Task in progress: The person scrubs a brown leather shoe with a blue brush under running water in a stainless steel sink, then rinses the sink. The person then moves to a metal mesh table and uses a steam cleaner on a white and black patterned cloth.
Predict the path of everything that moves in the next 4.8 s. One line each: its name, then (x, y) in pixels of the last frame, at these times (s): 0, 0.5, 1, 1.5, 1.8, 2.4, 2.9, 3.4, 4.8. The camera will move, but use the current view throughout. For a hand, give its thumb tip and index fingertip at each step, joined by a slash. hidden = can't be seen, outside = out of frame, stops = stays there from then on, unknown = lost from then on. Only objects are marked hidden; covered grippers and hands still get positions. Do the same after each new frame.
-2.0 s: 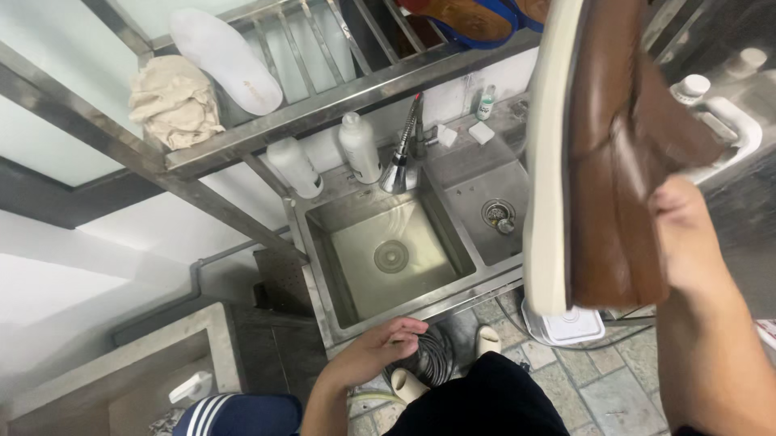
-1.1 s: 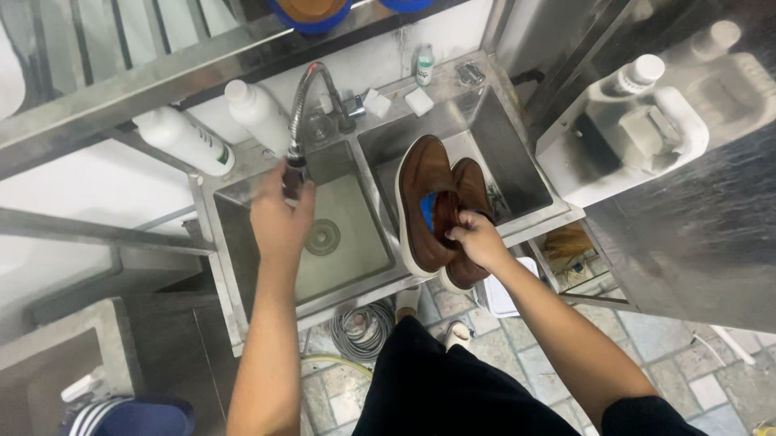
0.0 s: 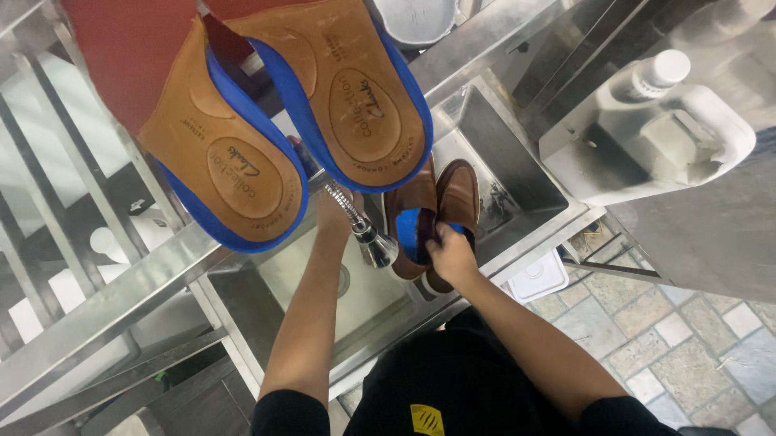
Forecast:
pair of brown leather loafers: (436, 218) (422, 240) (433, 239) (430, 241) (427, 238) (478, 207) (495, 202) (496, 203) (530, 229)
chrome flexible faucet sprayer: (376, 246) (376, 246) (376, 246) (376, 246) (385, 239) (396, 231) stops
left hand: (358, 198)/(350, 184) (360, 198)/(352, 188) (401, 257)/(404, 257) (359, 263)/(357, 242) (398, 255)/(375, 232) (388, 260)/(377, 239) (406, 240)/(411, 235) (399, 238)/(388, 230) (346, 167)/(346, 166)
right hand: (430, 243)/(432, 229) (424, 231)/(422, 228) (434, 237)/(432, 236) (432, 239)/(429, 238) (430, 240)/(424, 237) (481, 234)/(484, 222) (508, 235)/(510, 216) (512, 240)/(518, 229) (563, 272)/(567, 249)

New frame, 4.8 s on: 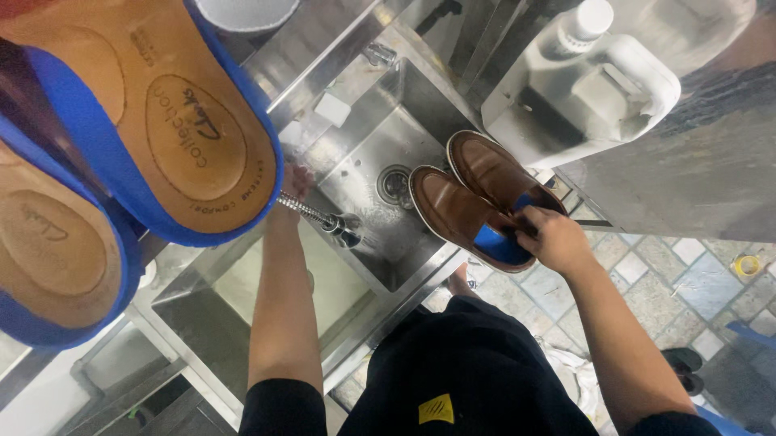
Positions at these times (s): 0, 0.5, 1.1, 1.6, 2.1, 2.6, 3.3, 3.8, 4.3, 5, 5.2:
pair of brown leather loafers: (485, 201) (492, 211) (490, 204) (473, 222) stops
chrome flexible faucet sprayer: (344, 229) (344, 229) (344, 229) (344, 229) (269, 300) (268, 292) stops
round metal drain stopper: (293, 282) (293, 282) (293, 282) (293, 282) (294, 279) (295, 275) (297, 273) (296, 275) (260, 270) (193, 260) (169, 256)
left hand: (286, 164)/(287, 163) (358, 213)/(368, 205) (258, 151)/(267, 142) (270, 259)/(270, 255) (308, 279)/(303, 272) (303, 280)/(297, 277) (297, 277)/(295, 275) (303, 284)/(303, 283) (223, 281)/(210, 278) (190, 259)/(179, 253) (258, 280)/(259, 271)
right hand: (520, 241)/(521, 218) (521, 250)/(527, 221) (531, 245)/(537, 218) (386, 265)/(374, 212) (289, 310)/(262, 280) (337, 272)/(323, 261) (322, 275)/(315, 271) (307, 271)/(297, 276) (287, 268)/(281, 274) (274, 168)/(270, 135) (296, 201)/(288, 192)

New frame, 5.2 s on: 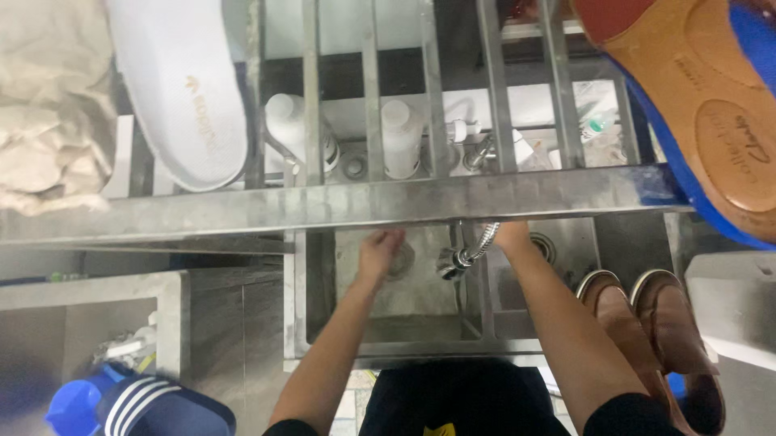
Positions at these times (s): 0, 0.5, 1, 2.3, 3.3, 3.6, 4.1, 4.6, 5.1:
chrome flexible faucet sprayer: (452, 263) (452, 263) (452, 263) (452, 263) (465, 257) (469, 237) (456, 245) stops
left hand: (392, 238)/(394, 231) (423, 242)/(440, 245) (424, 246)/(398, 236) (419, 242)/(431, 241) (504, 256)/(475, 237) (504, 224)/(478, 223) (420, 241)/(421, 234) (417, 256)/(434, 251) (353, 311)/(348, 303)
right hand: (477, 206)/(478, 194) (436, 258)/(427, 254) (425, 239)/(393, 249) (447, 239)/(437, 248) (460, 242)/(436, 240) (450, 234)/(434, 233) (428, 229)/(428, 222) (436, 237)/(432, 225) (473, 223)/(456, 216)

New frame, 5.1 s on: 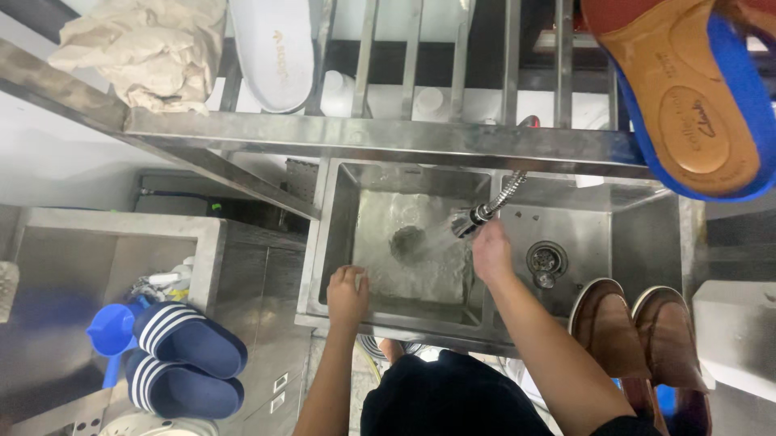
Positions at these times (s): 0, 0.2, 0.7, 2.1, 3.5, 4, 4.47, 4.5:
chrome flexible faucet sprayer: (468, 222) (468, 222) (494, 251) (505, 247) stops
left hand: (364, 279)/(360, 272) (361, 290)/(359, 286) (364, 292)/(363, 291) (404, 258)/(403, 252) (498, 273)/(500, 267) (401, 270)/(402, 264) (353, 286)/(350, 279) (356, 285)/(353, 279)
right hand: (487, 212)/(471, 204) (490, 223)/(481, 201) (489, 235)/(496, 242) (492, 292)/(521, 265) (502, 278)/(503, 273) (521, 258)/(535, 238) (519, 261)/(523, 254) (518, 262)/(522, 254)

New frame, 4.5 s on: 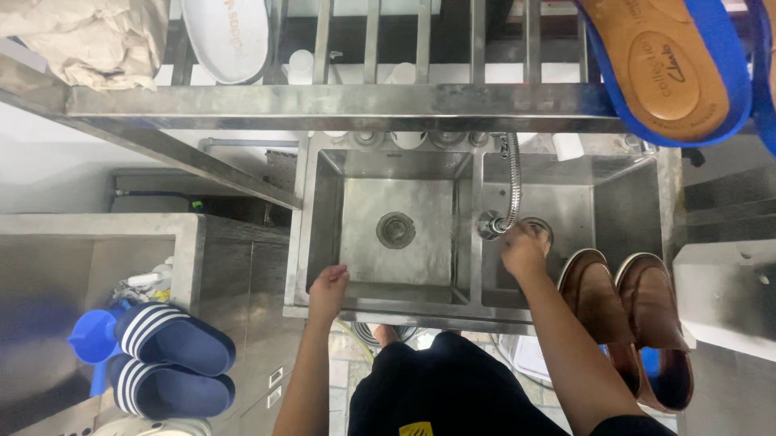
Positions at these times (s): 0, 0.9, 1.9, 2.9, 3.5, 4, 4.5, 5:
chrome flexible faucet sprayer: (491, 224) (486, 227) (479, 231) (460, 221) stops
left hand: (346, 273)/(342, 267) (399, 282)/(400, 277) (467, 219)/(475, 225) (381, 232)/(383, 235) (437, 222)/(443, 221) (338, 269)/(336, 261) (301, 276)/(300, 254) (309, 285)/(304, 257)
right hand: (505, 240)/(509, 231) (495, 212)/(486, 204) (485, 229)/(465, 212) (428, 207)/(427, 208) (481, 215)/(479, 211) (441, 223)/(438, 218) (495, 202)/(469, 192) (445, 221)/(447, 221)

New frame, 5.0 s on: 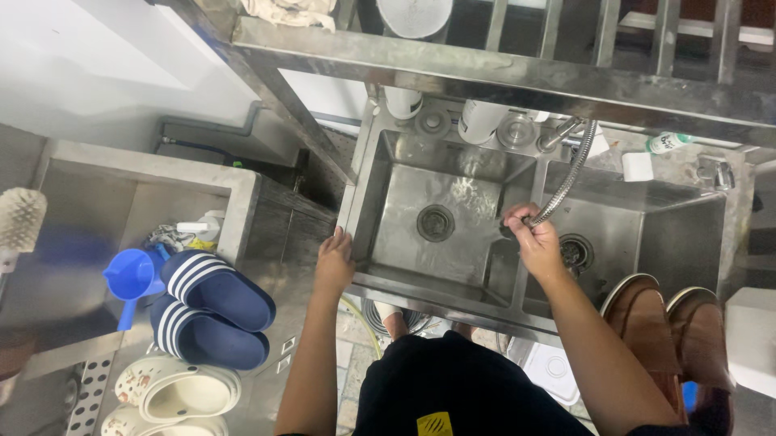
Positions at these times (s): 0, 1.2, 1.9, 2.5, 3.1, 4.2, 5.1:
chrome flexible faucet sprayer: (519, 223) (503, 196) (503, 198) (503, 200) (482, 196) (437, 227) (501, 227)
left hand: (349, 262)/(349, 233) (328, 302)/(325, 284) (346, 299)/(338, 277) (351, 300)/(340, 276) (350, 296)/(346, 275) (336, 291)/(332, 278) (358, 277)/(356, 263)
right hand: (511, 220)/(513, 221) (492, 200)/(489, 184) (494, 200)/(491, 186) (494, 199)/(493, 189) (473, 188)/(474, 183) (455, 217)/(440, 215) (491, 222)/(489, 221)

